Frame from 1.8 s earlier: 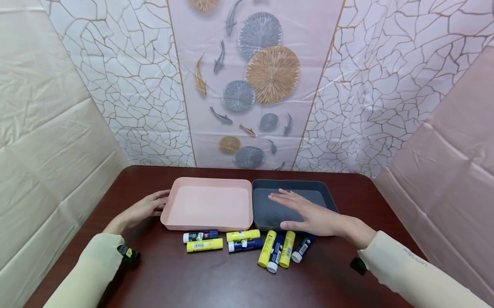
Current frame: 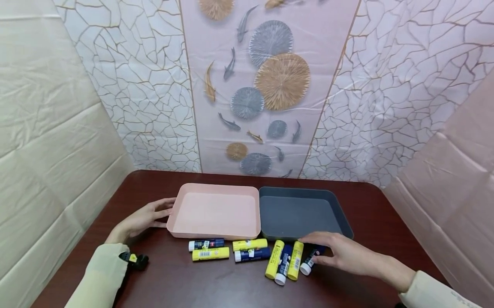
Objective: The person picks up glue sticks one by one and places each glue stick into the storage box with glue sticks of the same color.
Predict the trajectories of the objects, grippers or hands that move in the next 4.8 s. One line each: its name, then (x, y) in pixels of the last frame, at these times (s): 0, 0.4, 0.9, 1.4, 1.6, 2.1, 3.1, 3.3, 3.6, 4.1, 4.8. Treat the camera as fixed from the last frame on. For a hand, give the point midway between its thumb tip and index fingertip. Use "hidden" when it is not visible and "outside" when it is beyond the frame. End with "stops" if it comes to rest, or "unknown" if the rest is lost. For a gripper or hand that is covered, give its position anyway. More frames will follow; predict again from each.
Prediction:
navy glue stick with white end: (312, 260) (312, 260) (310, 262) (314, 264) (314, 262) (315, 263) (316, 252) (315, 253) (312, 241) (302, 216) (283, 197)
right hand: (307, 249) (310, 255) (313, 261) (316, 263) (316, 262) (316, 262) (316, 252) (315, 251) (311, 240) (302, 215) (283, 197)

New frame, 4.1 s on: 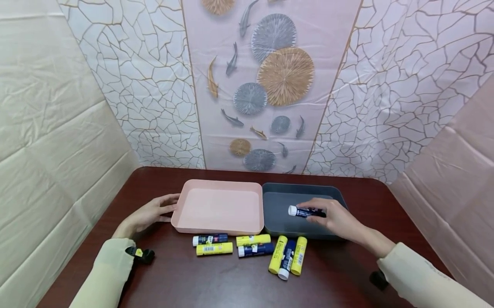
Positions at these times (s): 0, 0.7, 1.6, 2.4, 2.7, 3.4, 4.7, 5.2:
navy glue stick with white end: (306, 212) (286, 194) (267, 185) (258, 181) (253, 181) (241, 177) (224, 182) (223, 189)
right hand: (306, 212) (286, 194) (268, 185) (259, 182) (253, 181) (243, 177) (229, 181) (227, 188)

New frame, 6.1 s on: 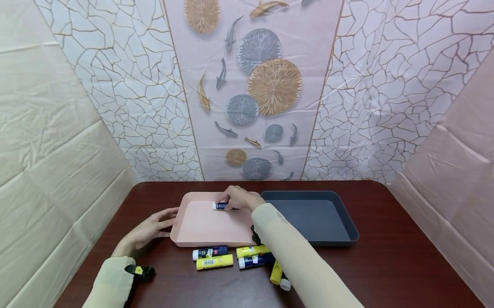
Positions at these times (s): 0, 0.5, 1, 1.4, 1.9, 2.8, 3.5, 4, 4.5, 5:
yellow glue stick: (297, 267) (297, 267) (297, 267) (297, 267) (297, 267) (297, 267) (297, 267) (297, 267) (299, 272) (306, 272)
right hand: (226, 205) (230, 202) (233, 193) (252, 197) (276, 204) (299, 237) (304, 261) (305, 264) (306, 267) (310, 270)

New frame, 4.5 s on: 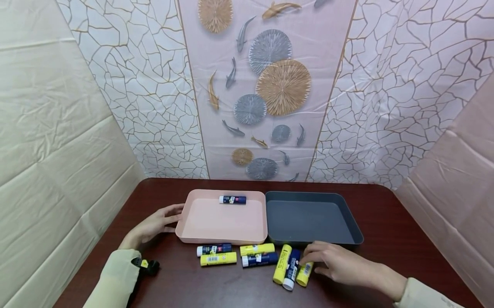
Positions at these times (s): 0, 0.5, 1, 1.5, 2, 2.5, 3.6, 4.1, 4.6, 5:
yellow glue stick: (306, 270) (313, 271) (314, 270) (315, 264) (315, 241) (316, 217) (306, 196) (300, 197) (297, 204) (296, 207)
right hand: (310, 268) (314, 271) (316, 269) (316, 263) (316, 240) (317, 218) (307, 194) (302, 196) (299, 201) (298, 205)

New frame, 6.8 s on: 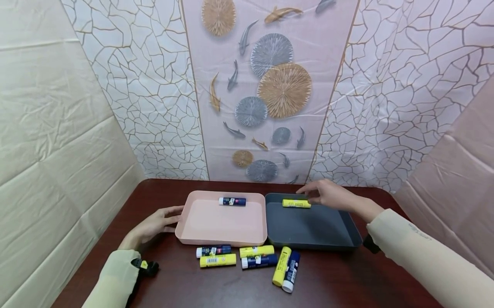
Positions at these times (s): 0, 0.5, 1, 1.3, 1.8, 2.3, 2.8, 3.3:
right hand: (306, 197) (300, 214) (292, 235) (293, 246) (294, 259) (297, 271) (299, 276) (302, 272)

